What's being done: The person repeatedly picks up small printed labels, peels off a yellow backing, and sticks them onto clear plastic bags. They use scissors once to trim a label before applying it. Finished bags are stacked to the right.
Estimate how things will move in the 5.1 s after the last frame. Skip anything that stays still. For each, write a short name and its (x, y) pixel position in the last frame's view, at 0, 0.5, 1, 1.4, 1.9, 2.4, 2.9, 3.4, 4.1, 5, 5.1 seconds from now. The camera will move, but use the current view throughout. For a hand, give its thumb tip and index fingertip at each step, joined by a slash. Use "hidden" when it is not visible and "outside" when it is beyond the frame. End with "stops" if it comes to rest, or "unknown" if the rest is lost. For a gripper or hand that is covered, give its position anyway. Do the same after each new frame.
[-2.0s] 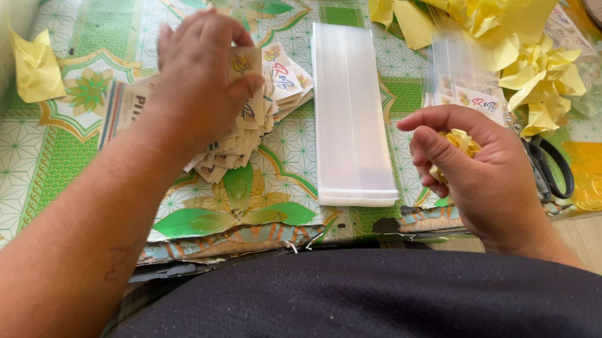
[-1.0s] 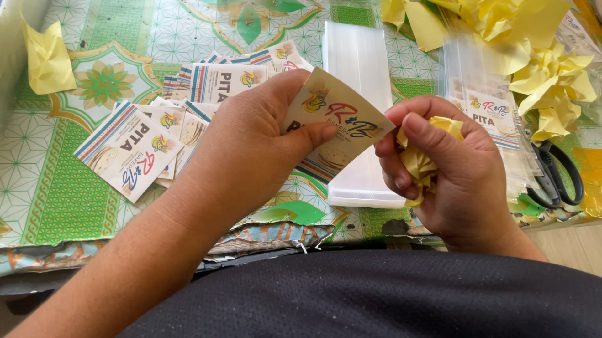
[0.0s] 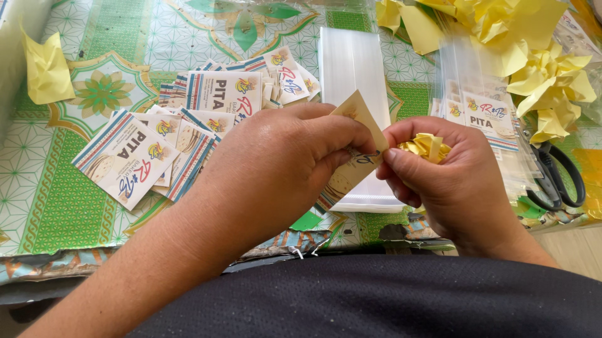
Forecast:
printed PITA label: (350, 150) (345, 139) (358, 117) (356, 109) (367, 105) (383, 95) (374, 105) (371, 108) (383, 128) (364, 165) (364, 159)
crumpled yellow paper wad: (425, 150) (432, 147) (422, 148) (417, 151) (414, 153) (417, 123) (412, 128) (422, 134) (435, 147) (420, 184) (430, 177)
yellow backing sheet: hidden hidden hidden hidden hidden hidden (382, 93) (375, 92) (417, 116) (415, 130) (420, 130)
left hand: (351, 152)/(363, 147) (335, 140)/(351, 130) (369, 154)/(352, 148) (370, 154)/(356, 148) (373, 155)/(358, 152) (370, 116)/(364, 111) (366, 110)/(356, 107) (371, 136)/(355, 129) (365, 152)/(362, 136) (343, 142)/(356, 122) (339, 134)/(349, 113)
right hand: (389, 151)/(385, 143) (400, 139)/(393, 135) (395, 131)/(386, 135) (391, 136)/(383, 141) (390, 133)/(379, 140) (402, 92)/(385, 111) (383, 109)/(372, 114) (386, 124)/(387, 126) (440, 93)/(424, 96) (406, 123)/(399, 108) (419, 114)/(419, 94)

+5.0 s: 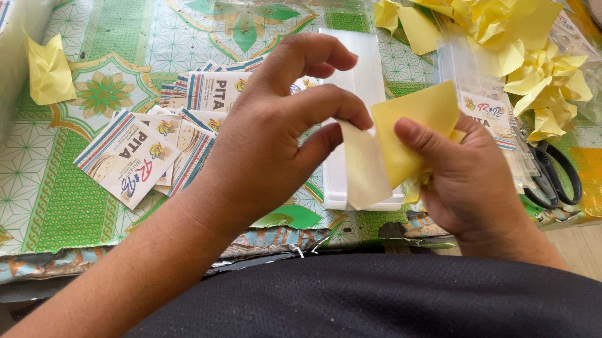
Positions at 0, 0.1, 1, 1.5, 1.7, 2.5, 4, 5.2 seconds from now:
printed PITA label: (365, 164) (365, 158) (353, 73) (369, 85) (382, 82) (372, 114) (481, 133) (475, 124)
printed PITA label: (127, 159) (127, 159) (127, 159) (127, 159) (127, 159) (127, 159) (127, 159) (182, 120)
crumpled yellow paper wad: (421, 183) hidden hidden (457, 140) (458, 141) (441, 135) (534, 144) (404, 154)
clear plastic bag: (357, 116) (357, 116) (357, 116) (357, 116) (357, 116) (357, 116) (478, 121) (468, 111)
yellow backing sheet: (416, 130) (421, 129) (447, 156) hidden hidden hidden hidden hidden
left hand: (344, 141)/(357, 121) (340, 133)/(350, 111) (316, 96)/(313, 23) (332, 91)/outside (341, 89)/(346, 14) (336, 108)/(361, 34) (284, 122)/(255, 48) (188, 131)/(142, 76)
right hand: (407, 122)/(400, 108) (420, 113)/(421, 93) (435, 106)/(418, 70) (411, 107)/(409, 111) (406, 114)/(406, 117) (386, 138)/(414, 143) (500, 145)/(500, 129) (387, 146)/(381, 144)

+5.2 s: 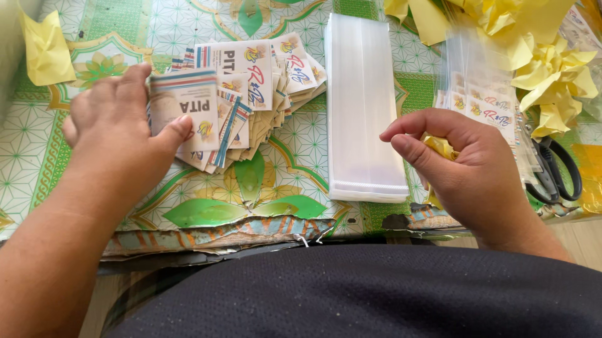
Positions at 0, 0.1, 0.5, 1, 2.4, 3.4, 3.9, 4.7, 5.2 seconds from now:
printed PITA label: (183, 111) (183, 107) (209, 59) (346, 122) (337, 94) (350, 118) (353, 121) (368, 81) (378, 103)
black-handled scissors: (547, 162) (547, 162) (547, 162) (547, 162) hidden (544, 169) (529, 172) (470, 183) (455, 177)
crumpled yellow paper wad: (438, 152) (436, 153) (431, 151) (441, 141) (481, 65) (462, 36) stops
left hand: (188, 122)/(141, 64) (176, 120)/(142, 74) (190, 53)/(195, 35) (323, 112)/(321, 102) (319, 126)/(333, 89) (334, 146)/(341, 103) (341, 147)/(349, 106) (340, 103)/(342, 56) (358, 125)/(361, 79)
right hand: (396, 143)/(389, 140) (395, 144)/(390, 141) (402, 131)/(393, 122) (422, 104)/(410, 110) (467, 88)/(491, 30) (534, 178)/(548, 166) (545, 170)/(535, 160) (561, 206)/(453, 229) (515, 183)/(430, 223)

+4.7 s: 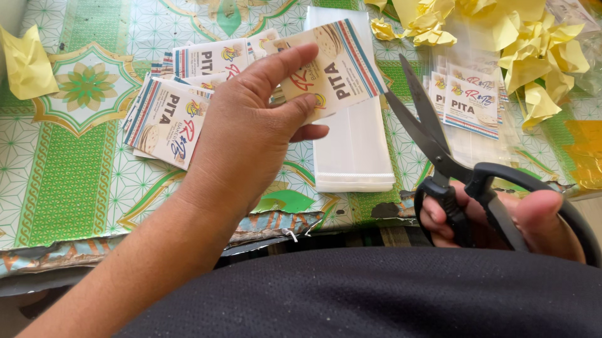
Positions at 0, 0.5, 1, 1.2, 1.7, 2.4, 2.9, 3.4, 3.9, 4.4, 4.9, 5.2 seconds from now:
printed PITA label: (331, 71) (344, 93) (345, 89) (343, 93) (343, 98) (358, 108) (360, 108) (359, 108) (359, 107) (341, 103) (332, 105) (328, 107)
black-handled scissors: (451, 169) (435, 163) (430, 162) (425, 165) (420, 169) (422, 164) (423, 161) (423, 162) (422, 161) (452, 139) (505, 101) (492, 96)
thin white paper strip: hidden hidden hidden hidden hidden hidden hidden hidden hidden (432, 72) (390, 71) (390, 71)
left hand: (316, 96)/(316, 48) (335, 117)/(337, 70) (338, 117)/(339, 70) (335, 116)/(340, 72) (333, 116)/(334, 76) (346, 127)/(347, 83) (346, 127)/(347, 84) (344, 127)/(345, 85) (342, 127)/(344, 85) (328, 119)/(333, 83) (321, 121)/(325, 86) (318, 122)/(324, 89)
right hand: (543, 187)/(442, 217) (498, 167)/(418, 212) (501, 167)/(415, 208) (487, 167)/(411, 209) (470, 172)/(407, 217) (463, 162)/(409, 212) (466, 160)/(411, 209) (467, 161)/(413, 210) (464, 158)/(413, 210) (497, 129)/(436, 186) (575, 110)/(453, 138) (479, 126)/(479, 122)

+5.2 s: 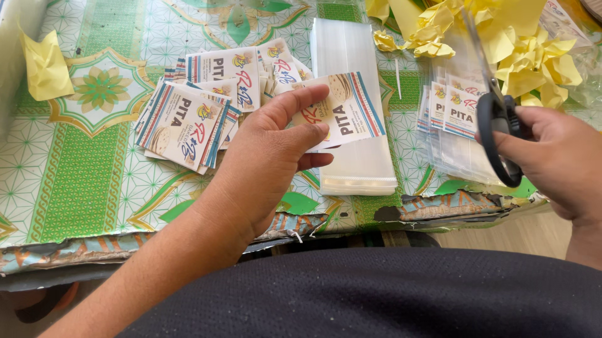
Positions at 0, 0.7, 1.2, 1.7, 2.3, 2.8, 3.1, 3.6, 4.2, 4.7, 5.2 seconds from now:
printed PITA label: (337, 111) (337, 127) (353, 135) (369, 139) (370, 134) (375, 128) (368, 121) (367, 91) (367, 104) (371, 107) (378, 127)
black-handled scissors: (497, 103) (525, 88) (524, 104) (534, 108) stops
yellow backing sheet: hidden hidden hidden hidden hidden hidden hidden hidden (387, 119) (379, 134) (393, 137)
left hand: (327, 126)/(332, 94) (323, 134)/(337, 109) (340, 144)/(357, 116) (350, 137)/(365, 125) (347, 130)/(369, 114) (348, 119)/(375, 103) (344, 112)/(367, 97) (383, 139)/(365, 133) (370, 132)/(356, 131) (364, 128)/(359, 127) (385, 131)/(368, 130)
right hand: (483, 132)/(483, 129) (531, 110)/(556, 95) (544, 89)/(554, 76) (438, 120)/(418, 123) (434, 124)/(418, 126) (434, 123)/(421, 118) (440, 113)/(426, 116) (404, 125)/(394, 127) (414, 114)/(399, 117) (404, 130)/(405, 129) (414, 119)/(395, 118)

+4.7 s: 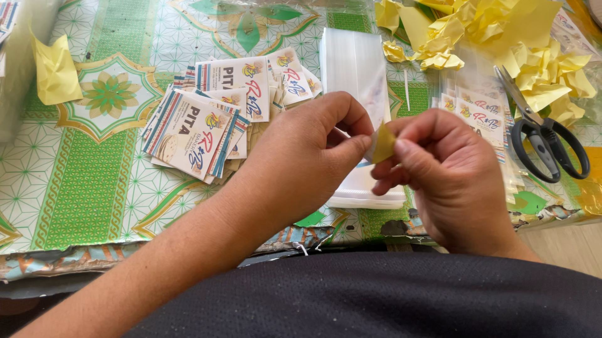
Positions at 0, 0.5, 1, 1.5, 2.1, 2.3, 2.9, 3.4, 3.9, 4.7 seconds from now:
printed PITA label: (374, 117) (381, 137) (384, 120) (366, 116) (453, 160) (467, 174) (369, 90) (362, 103) (360, 116) (357, 120)
yellow backing sheet: (382, 144) (395, 147) (424, 117) hidden hidden hidden hidden hidden hidden hidden
left hand: (367, 138)/(362, 137) (388, 141)/(371, 139) (369, 132)/(359, 132) (352, 123)/(348, 121) (397, 157)/(376, 125) (413, 165)/(392, 143) (348, 121)/(329, 83) (331, 118)/(313, 74) (330, 124)/(323, 73) (331, 133)/(322, 88)
right hand: (406, 141)/(407, 140) (416, 130)/(397, 128) (436, 117)/(444, 119) (503, 68)/(496, 122) (416, 135)/(403, 113) (444, 143)/(411, 154) (402, 116)/(399, 95) (387, 120)/(390, 97) (374, 135)/(385, 94) (383, 142)/(385, 121)

